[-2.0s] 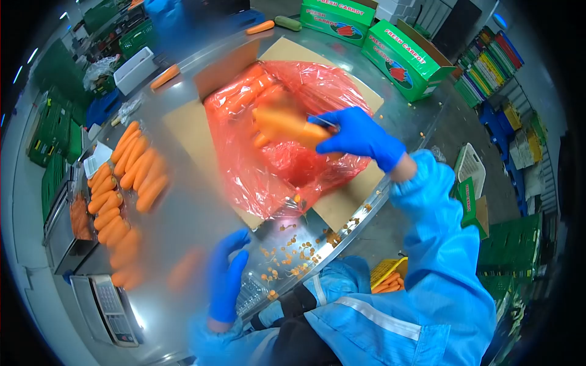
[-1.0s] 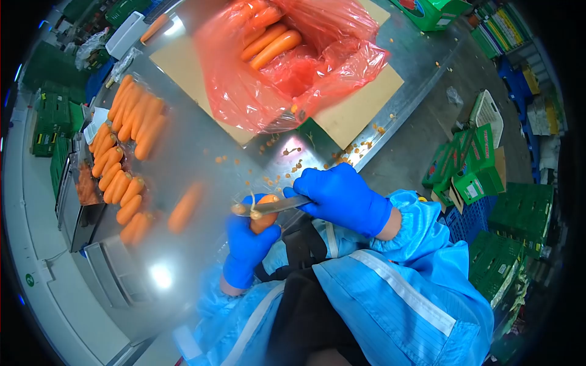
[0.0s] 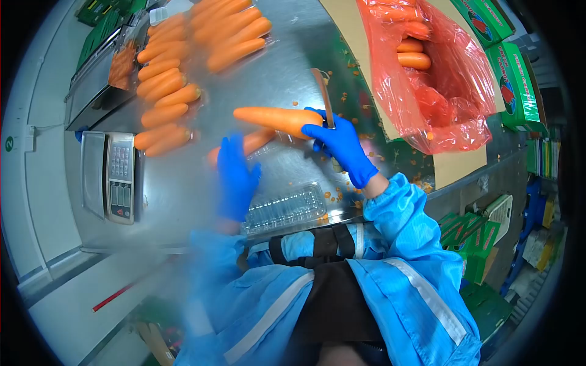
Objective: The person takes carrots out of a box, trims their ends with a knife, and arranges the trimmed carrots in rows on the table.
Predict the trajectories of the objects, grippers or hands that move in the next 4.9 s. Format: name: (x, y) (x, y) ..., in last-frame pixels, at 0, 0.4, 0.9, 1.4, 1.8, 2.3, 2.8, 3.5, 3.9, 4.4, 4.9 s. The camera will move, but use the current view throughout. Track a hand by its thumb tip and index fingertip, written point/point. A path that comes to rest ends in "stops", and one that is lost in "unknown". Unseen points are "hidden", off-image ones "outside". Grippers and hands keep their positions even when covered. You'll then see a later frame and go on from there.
curved knife: (325, 102) (272, 115) (326, 138) (324, 161) (344, 158) (352, 167) (359, 175) (382, 190) (500, 120) (470, 106) (469, 108)
tapered carrot: (279, 119) (252, 141) (251, 134) (252, 63) (243, 60) stops
slender carrot: (249, 144) (249, 144) (249, 155) (252, 81) (239, 71) stops
red plastic liner bag: (430, 73) (430, 73) (430, 73) (430, 73) (430, 73) (430, 73) (430, 73) (430, 73) (430, 73) (421, 66) (417, 68)
stack of clear plastic trays: (284, 210) (284, 210) (284, 210) (284, 210) (284, 210) (283, 194) (288, 199) stops
clear plastic tray: hidden (248, 155) (249, 146) (250, 72) (245, 69) (245, 69) (245, 69) hidden hidden hidden hidden
clear plastic tray: hidden hidden hidden hidden hidden (283, 192) (268, 178) hidden hidden hidden hidden
left hand: (254, 164)/(241, 136) (258, 196)/(253, 167) (235, 169)/(230, 144) (248, 89)/(243, 67) (272, 164)/(267, 143) (265, 193)/(266, 182) (248, 179)/(248, 170) (267, 109)/(266, 86) (458, 53)/(458, 48) outside (406, 24)/(410, 13)
right hand: (305, 131)/(307, 116) (272, 141)/(270, 120) (319, 161)/(314, 153) (319, 180)/(313, 175) (337, 179)/(331, 172) (344, 188)/(336, 180) (353, 196)/(346, 188) (379, 212)/(370, 201) (494, 138)/(485, 129) (471, 120)/(462, 114) (470, 120)/(461, 113)

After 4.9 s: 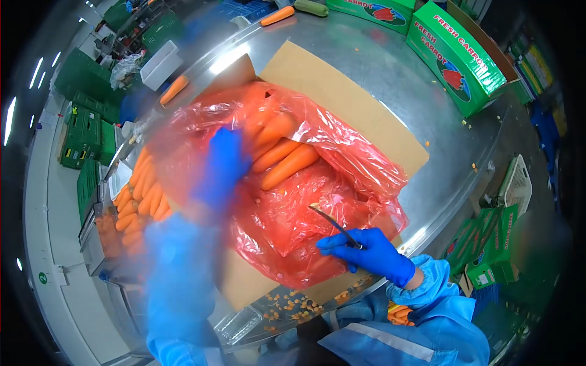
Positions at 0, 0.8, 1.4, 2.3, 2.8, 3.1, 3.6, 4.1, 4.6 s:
curved knife: (337, 227) (343, 248) (260, 332) (276, 362) (406, 356) (378, 361) (299, 362) (312, 325) (286, 332)
long carrot: hidden (209, 261) (210, 356) (251, 351) (389, 342) hidden hidden hidden hidden
tapered carrot: hidden (221, 227) (222, 337) (260, 332) (290, 336) (298, 353) (289, 355) (250, 345) hidden
left hand: (245, 152)/(245, 131) (206, 260)/(201, 193) (191, 362)/(204, 314) (227, 341)/(243, 313) (262, 319)/(286, 313) (284, 349)/(303, 333) outside/(298, 353) (256, 356)/(256, 340) (209, 291)/(201, 283)
right hand: (333, 251)/(324, 243) (333, 272)/(326, 260) (251, 358)/(248, 331) outside/(275, 353) (391, 362)/(396, 350) (394, 352)/(400, 344) outside/(315, 362) (319, 339)/(325, 337) (295, 344)/(303, 337)

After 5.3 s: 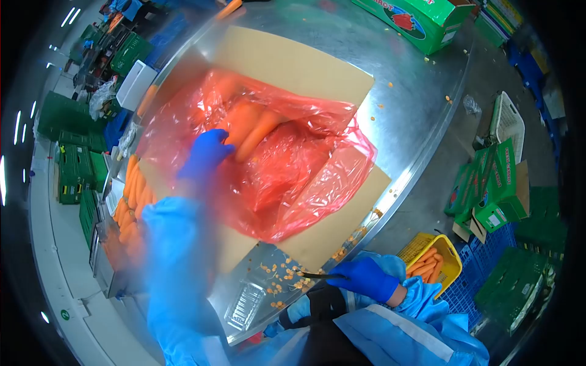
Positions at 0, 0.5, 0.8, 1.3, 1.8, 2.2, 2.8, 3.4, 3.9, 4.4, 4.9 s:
curved knife: (322, 276) (337, 269) (330, 282) (245, 326) (262, 306) (275, 288) (279, 279) (273, 297) (271, 301) stops
tapered carrot: hidden hidden hidden (196, 304) (196, 304) (196, 304) (196, 304) (196, 304) (196, 304) (202, 299) (180, 266)
carrot with greenish top: (231, 124) (257, 127) (195, 246) (227, 308) (229, 311) (228, 316) (216, 323) (187, 275) (203, 283) (204, 281) (177, 245)
clear plastic tray: hidden hidden hidden hidden hidden hidden hidden (193, 301) (193, 301) (200, 293) (178, 257)
left hand: (233, 149)/(225, 134) (260, 145)/(247, 125) (172, 276)/(162, 216) (204, 320)/(208, 295) (223, 317)/(219, 294) (204, 327)/(207, 297) (199, 315)/(204, 300) (199, 285)/(182, 269) (181, 288)/(179, 273) (220, 292)/(195, 279) (196, 253)/(171, 240)
right hand: (332, 284)/(333, 275) (349, 276)/(352, 270) (334, 290)/(332, 275) (257, 333)/(258, 317) (280, 309)/(282, 298) (271, 310)/(268, 291) (283, 295)/(289, 288) (282, 307)/(282, 296) (279, 310)/(281, 300) (277, 308)/(280, 297) (274, 308)/(275, 297)

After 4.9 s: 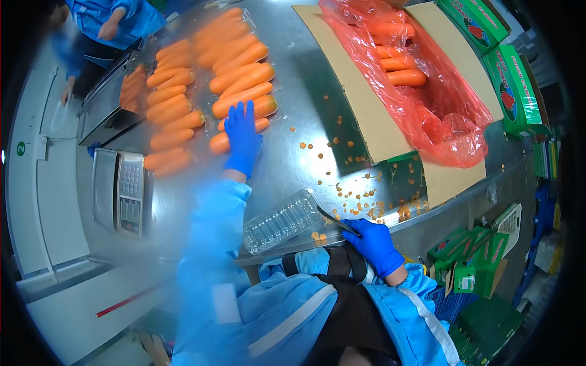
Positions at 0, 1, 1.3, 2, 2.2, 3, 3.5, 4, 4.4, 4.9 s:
clear plastic tray: hidden hidden (275, 207) (262, 190) (262, 190) (262, 190) (262, 190) (262, 190) (268, 198) (268, 198)
clear plastic tray: hidden hidden hidden (229, 163) (211, 172) (188, 223) hidden hidden hidden hidden
clear plastic tray: hidden hidden hidden hidden hidden hidden hidden hidden (253, 184) (255, 161)
left hand: (261, 134)/(250, 101) (275, 213)/(274, 202) (260, 204)/(261, 192) (209, 171)/(208, 171) (192, 179)/(191, 177) (180, 207)/(182, 200) (171, 193)/(161, 181) (241, 192)/(243, 182) (235, 186)/(236, 176) (229, 160)/(228, 147)

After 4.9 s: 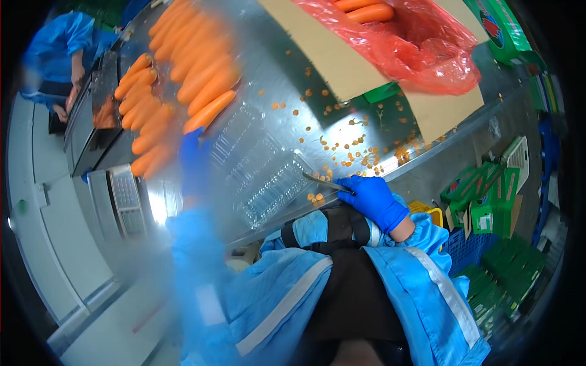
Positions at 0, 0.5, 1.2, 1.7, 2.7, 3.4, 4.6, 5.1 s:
curved knife: (327, 184) (329, 180) (446, 3) (474, 25) (507, 59) (492, 78) (327, 177) (373, 208)
thick carrot: hidden hidden hidden hidden hidden outside (288, 159) (301, 163)
long carrot: hidden hidden hidden hidden hidden outside (324, 145) (333, 154)
red plastic liner bag: (398, 41) (398, 41) (363, 25) (374, 7) (378, 23) stops
left hand: (205, 142)/(199, 130) (233, 55)/(230, 34) (345, 8)/outside outside outside outside (278, 147)/(298, 148) (305, 163)/(308, 119)
right hand: (340, 196)/(340, 184) (347, 192)/(348, 185) (456, 21)/(438, 16) outside (493, 57)/(487, 51) (485, 86)/(482, 76) (357, 161)/(356, 144) (374, 198)/(384, 163)

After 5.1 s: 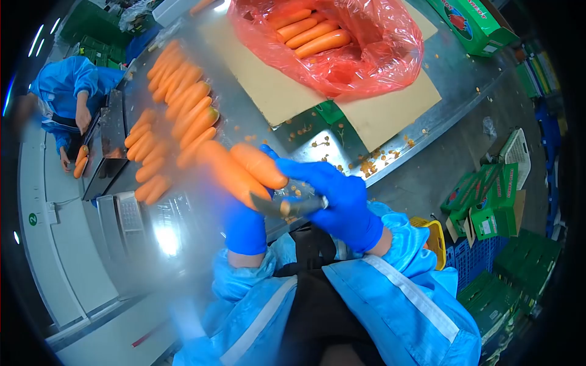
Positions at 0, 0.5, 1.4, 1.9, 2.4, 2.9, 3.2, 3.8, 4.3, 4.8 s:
curved knife: (289, 207) (289, 222) (342, 207) (328, 184) (302, 208) (302, 187) (331, 140) (215, 220) (196, 192) (161, 196)
thick carrot: (233, 175) (235, 173) (255, 170) (271, 164) (269, 167) (271, 171) (252, 176) (199, 229) (179, 250) (146, 251)
long carrot: (258, 167) (263, 166) (281, 165) (302, 163) (295, 173) (297, 176) (281, 175) (222, 215) (198, 238) (168, 227)
left hand: (223, 172)/(245, 144) (219, 171)/(241, 151) (243, 166)/(263, 146) (249, 145)/(289, 135) (252, 148)/(297, 145) (250, 155)/(286, 146) (234, 158)/(287, 144) (249, 223)/(215, 186) (161, 254)/(167, 241) (138, 265)/(138, 262)
right hand: (297, 200)/(287, 167) (292, 208)/(288, 188) (335, 214)/(340, 201) (339, 196)/(339, 163) (322, 214)/(325, 181) (318, 178)/(333, 164) (342, 163)/(335, 163) (222, 236)/(206, 189) (189, 211)/(200, 210) (157, 209)/(169, 207)

